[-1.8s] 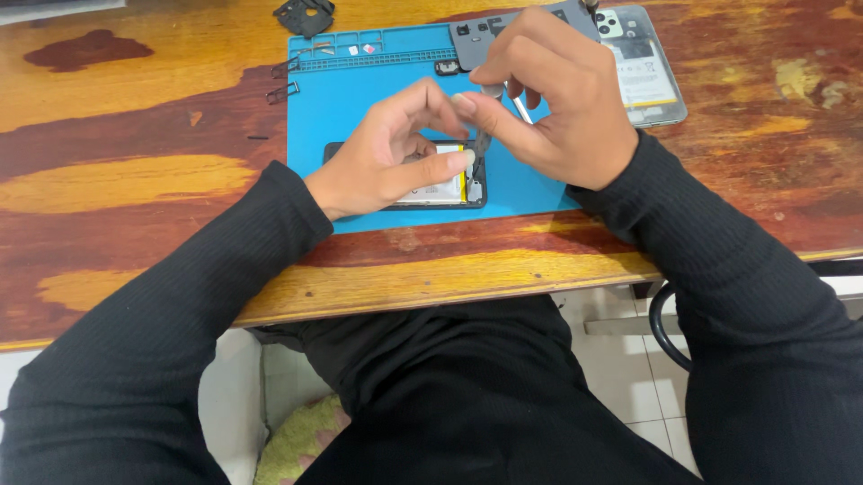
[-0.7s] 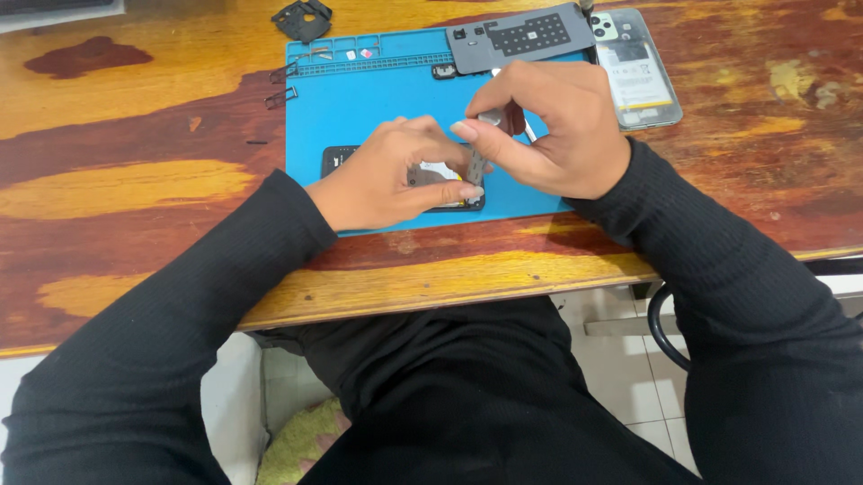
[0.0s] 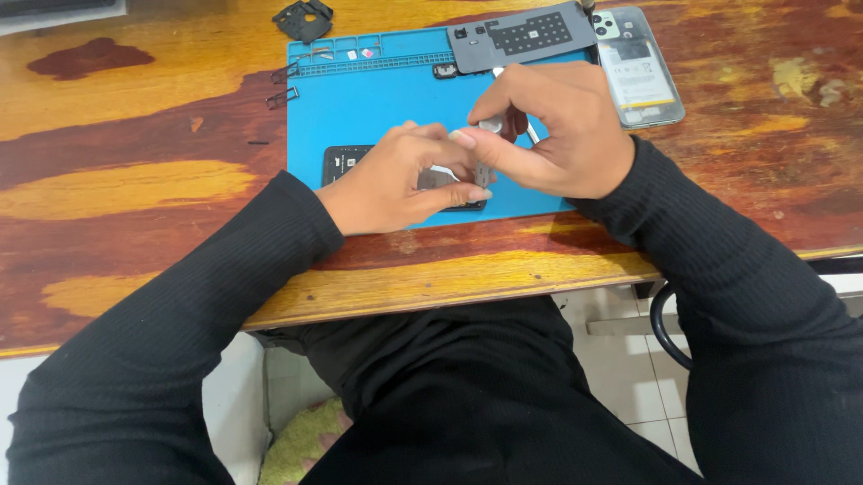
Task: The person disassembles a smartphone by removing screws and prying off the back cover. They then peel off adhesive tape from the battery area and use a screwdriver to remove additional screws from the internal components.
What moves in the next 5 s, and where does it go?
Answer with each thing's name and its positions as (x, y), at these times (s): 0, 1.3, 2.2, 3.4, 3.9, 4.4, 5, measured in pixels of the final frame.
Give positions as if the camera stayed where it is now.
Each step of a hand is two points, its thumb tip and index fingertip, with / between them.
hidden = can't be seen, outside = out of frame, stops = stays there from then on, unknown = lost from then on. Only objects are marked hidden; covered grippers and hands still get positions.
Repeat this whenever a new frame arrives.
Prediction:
opened black smartphone with exposed battery: (406, 179) (407, 179) (407, 177) (430, 170) (433, 166) stops
silver precision screwdriver: (485, 162) (489, 169) (498, 142) (445, 133) (419, 119) stops
left hand: (478, 202)/(477, 195) (467, 193)/(472, 173) (367, 222)/(380, 139) (423, 177)/(422, 152) (406, 146)/(403, 121) (404, 150)/(396, 126) (405, 151)/(401, 131)
right hand: (464, 134)/(486, 124) (467, 142)/(504, 133) (483, 91)/(519, 99) (450, 129)/(458, 107) (435, 127)/(423, 95) stops

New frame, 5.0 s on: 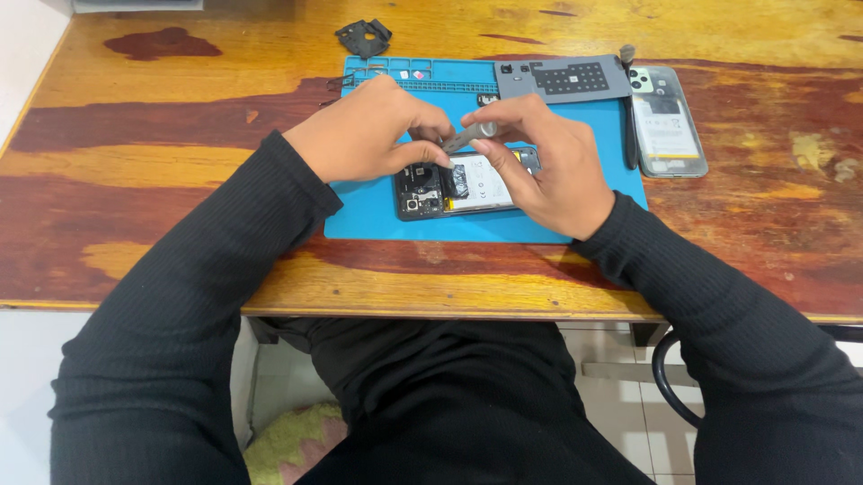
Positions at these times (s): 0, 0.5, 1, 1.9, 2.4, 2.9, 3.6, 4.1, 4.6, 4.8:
silver precision screwdriver: (465, 137) (463, 137) (430, 115) (431, 115) (440, 114) (442, 114) (461, 124) (463, 129) (454, 147) (462, 155)
left hand: (447, 164)/(444, 146) (447, 164)/(441, 142) (435, 108)/(446, 102) (444, 92)/(403, 100) (443, 91)/(427, 73) (439, 98)/(433, 95) (447, 155)/(449, 151) (447, 163)/(452, 148) (447, 146)/(412, 139) (453, 152)/(474, 101)
right hand: (477, 146)/(482, 115) (476, 147)/(481, 119) (437, 73)/(442, 58) (437, 91)/(442, 83) (446, 94)/(450, 84) (447, 98)/(445, 75) (456, 103)/(468, 86) (452, 110)/(468, 97) (447, 129)/(474, 115) (448, 135)/(446, 102)

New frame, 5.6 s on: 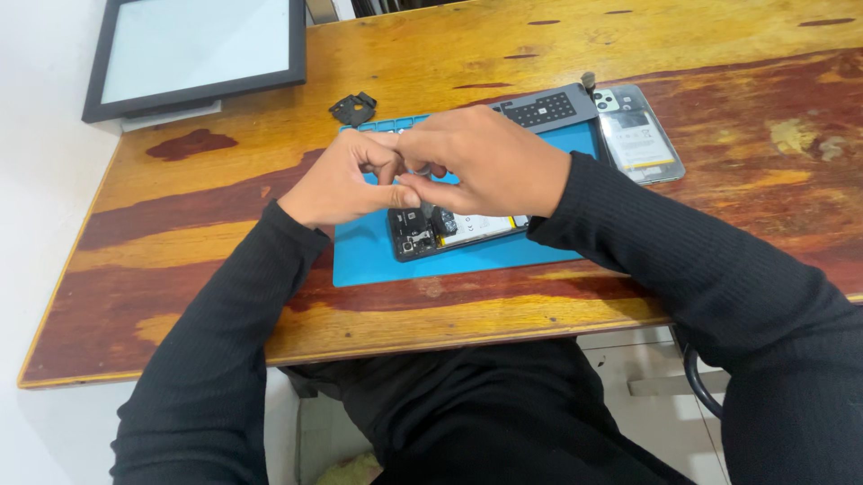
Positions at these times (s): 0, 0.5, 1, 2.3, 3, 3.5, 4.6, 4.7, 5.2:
silver precision screwdriver: (425, 203) (423, 206) (419, 209) hidden (401, 222) (403, 225) (411, 228) (409, 229) hidden
left hand: (420, 206)/(370, 195) (424, 209)/(408, 191) (421, 220)/(424, 190) (395, 240)/(410, 219) (403, 251)/(419, 221) (404, 226)/(380, 217) (398, 233)/(415, 195) (404, 232)/(417, 201) (395, 236)/(421, 184)
right hand: (407, 190)/(403, 165) (406, 193)/(412, 174) (402, 198)/(406, 173) (387, 218)/(398, 197) (387, 213)/(392, 190) (393, 221)/(386, 196) (397, 219)/(406, 199) (399, 219)/(411, 195) (394, 223)/(403, 200)

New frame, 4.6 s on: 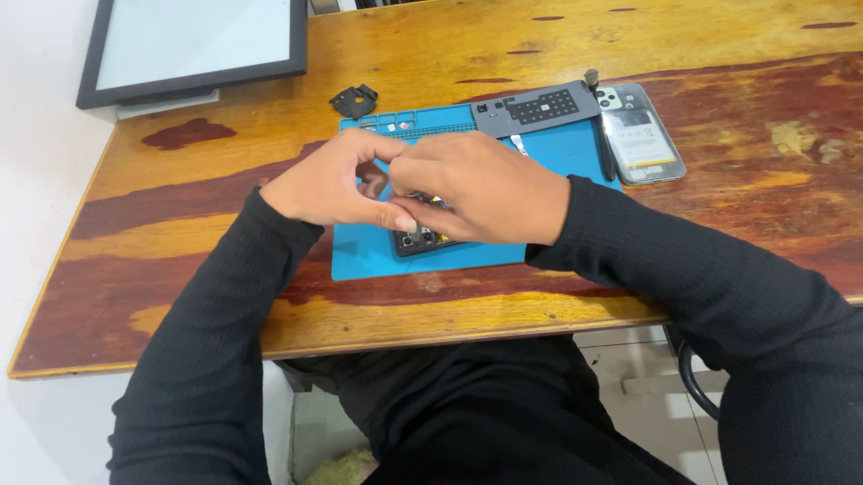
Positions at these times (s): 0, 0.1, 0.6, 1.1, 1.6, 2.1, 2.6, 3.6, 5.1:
left hand: (401, 230)/(419, 191) (407, 228)/(421, 197) (398, 233)/(426, 180) (401, 246)/(404, 241) (399, 247)/(402, 238) (394, 246)/(397, 235) (391, 237)/(364, 210) (386, 241)/(399, 199) (393, 229)/(401, 201)
right hand: (401, 215)/(411, 195) (402, 215)/(415, 191) (397, 219)/(408, 196) (382, 226)/(399, 205) (383, 224)/(406, 205) (380, 222)/(395, 199) (380, 219)/(374, 198) (377, 219)/(389, 200) (384, 205)/(393, 183)

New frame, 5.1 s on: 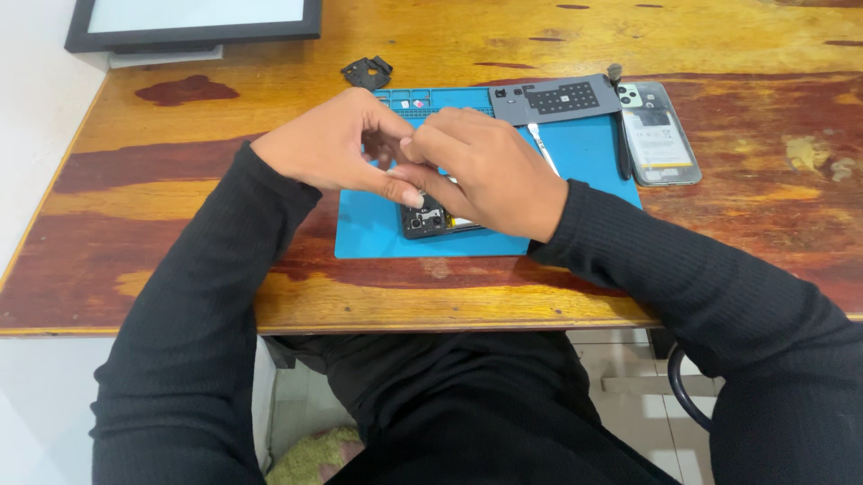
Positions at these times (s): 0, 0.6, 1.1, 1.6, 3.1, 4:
opened black smartphone with exposed battery: (468, 203) (468, 203) (465, 204) (475, 202) (487, 190) (461, 141)
silver precision screwdriver: hidden hidden hidden (470, 115) hidden (576, 202)
left hand: (414, 207)/(421, 179) (412, 212)/(405, 171) (414, 217)/(369, 173) (427, 214)/(420, 170) (465, 225)/(477, 192) (447, 127)/(444, 105)
right hand: (405, 181)/(419, 159) (407, 183)/(416, 160) (403, 189)/(418, 172) (476, 81)/(493, 75) (526, 221)/(505, 174) (488, 117)/(487, 140)

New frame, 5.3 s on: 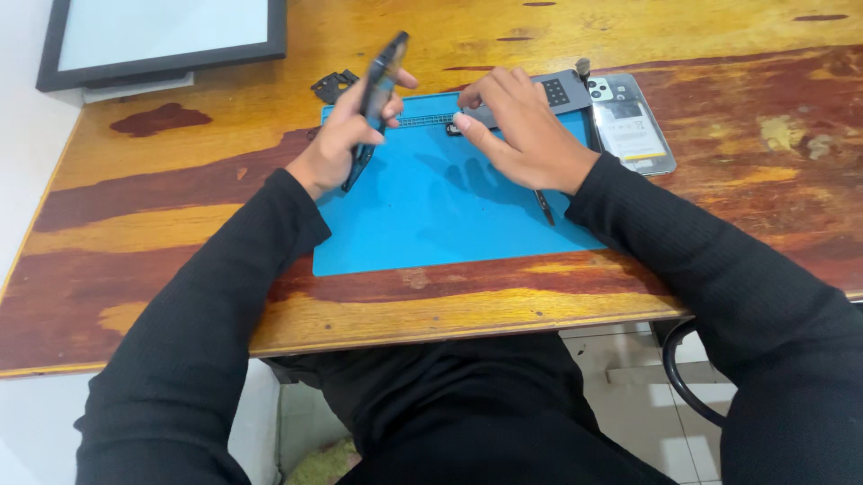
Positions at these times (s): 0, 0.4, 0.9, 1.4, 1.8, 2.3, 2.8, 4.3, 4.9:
opened black smartphone with exposed battery: (375, 110) (342, 95) (321, 92) (318, 92) (356, 104) (418, 201) (364, 123) (335, 112) (339, 119)
silver precision screwdriver: (541, 199) (541, 199) (541, 199) (541, 199) (541, 199) (541, 199) (541, 199) (453, 155) (438, 173)
left hand: (373, 136)/(410, 83) (327, 102)/(389, 64) (338, 100)/(362, 50) (332, 95)/(361, 53) (370, 134)/(405, 104) (431, 210)/(469, 174) (382, 149)/(413, 98) (326, 99)/(374, 80) (335, 105)/(378, 92)
right hand: (463, 123)/(467, 106) (456, 149)/(461, 125) (466, 158)/(467, 132) (471, 161)/(475, 137) (474, 154)/(461, 110) (464, 159)/(421, 120) (456, 161)/(437, 129) (472, 166)/(459, 146) (437, 185)/(433, 166)

